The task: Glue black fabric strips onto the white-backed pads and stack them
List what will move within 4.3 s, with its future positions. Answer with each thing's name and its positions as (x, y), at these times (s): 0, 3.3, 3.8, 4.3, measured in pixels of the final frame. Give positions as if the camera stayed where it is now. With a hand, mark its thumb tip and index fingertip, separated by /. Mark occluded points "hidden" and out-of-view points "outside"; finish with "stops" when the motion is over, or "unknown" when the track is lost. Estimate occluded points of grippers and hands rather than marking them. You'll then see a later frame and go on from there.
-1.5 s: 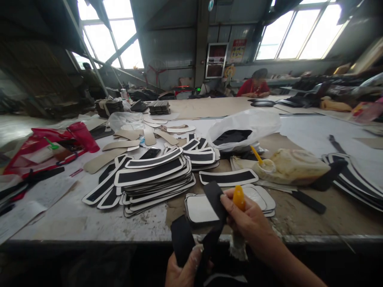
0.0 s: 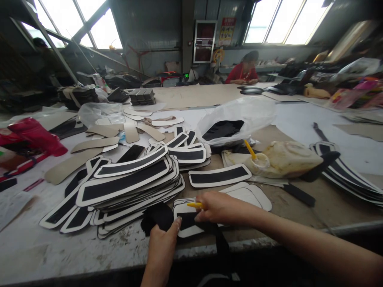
yellow-handled glue brush: (200, 206) (300, 231) (313, 235) (305, 230)
bunch of black fabric strips: (158, 217) hidden hidden (151, 243)
black fabric strip: (209, 226) (213, 229) (216, 235) (228, 231)
white-backed pad: (220, 209) (214, 230) (217, 236) (229, 233)
right hand: (199, 220)/(202, 216) (263, 208)/(258, 208) (276, 218)/(262, 206) (272, 211)/(284, 223)

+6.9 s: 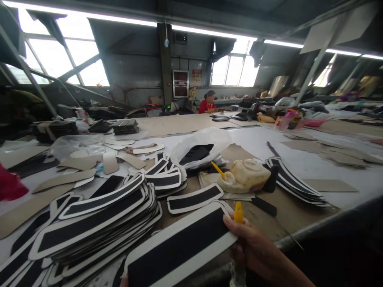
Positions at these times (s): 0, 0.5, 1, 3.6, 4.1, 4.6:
yellow-handled glue brush: (239, 231) (201, 204) (157, 190) hidden (210, 185) (192, 230)
bunch of black fabric strips: hidden hidden outside outside outside (125, 254)
black fabric strip: (178, 249) (153, 241) (89, 211) outside outside outside
white-backed pad: (178, 249) (153, 241) (89, 211) outside outside outside
right hand: (220, 217)/(224, 227) (187, 203)/(196, 219) (132, 181)/(146, 186) unknown

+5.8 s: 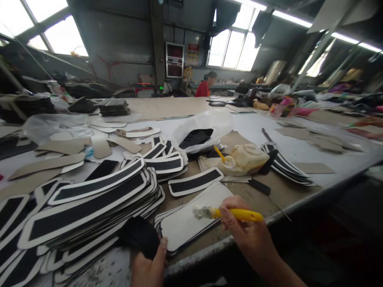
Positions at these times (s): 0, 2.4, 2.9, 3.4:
yellow-handled glue brush: (227, 214) hidden hidden (237, 205)
bunch of black fabric strips: (140, 235) hidden hidden (132, 251)

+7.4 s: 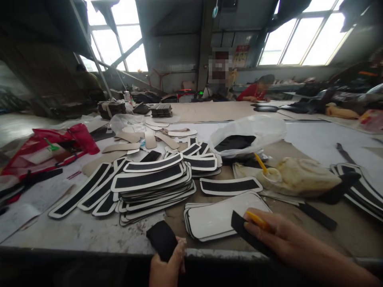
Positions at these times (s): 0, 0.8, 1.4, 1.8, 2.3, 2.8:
yellow-handled glue brush: (259, 220) (204, 215) (199, 213) (207, 214) (261, 203) (263, 203)
bunch of black fabric strips: (162, 238) (173, 218) (172, 216) stops
black fabric strip: (251, 236) (229, 236) (232, 237) (235, 236) (223, 215) (219, 214)
left hand: (184, 234)/(182, 241) (191, 222)/(189, 227) (192, 215)/(192, 222) (194, 216)/(190, 220) (195, 217)/(191, 224) (192, 225)/(192, 226)
right hand: (245, 224)/(255, 236) (200, 221)/(203, 228) (202, 214)/(201, 217) (210, 224)/(212, 219) (252, 205)/(258, 209) (245, 203)/(250, 202)

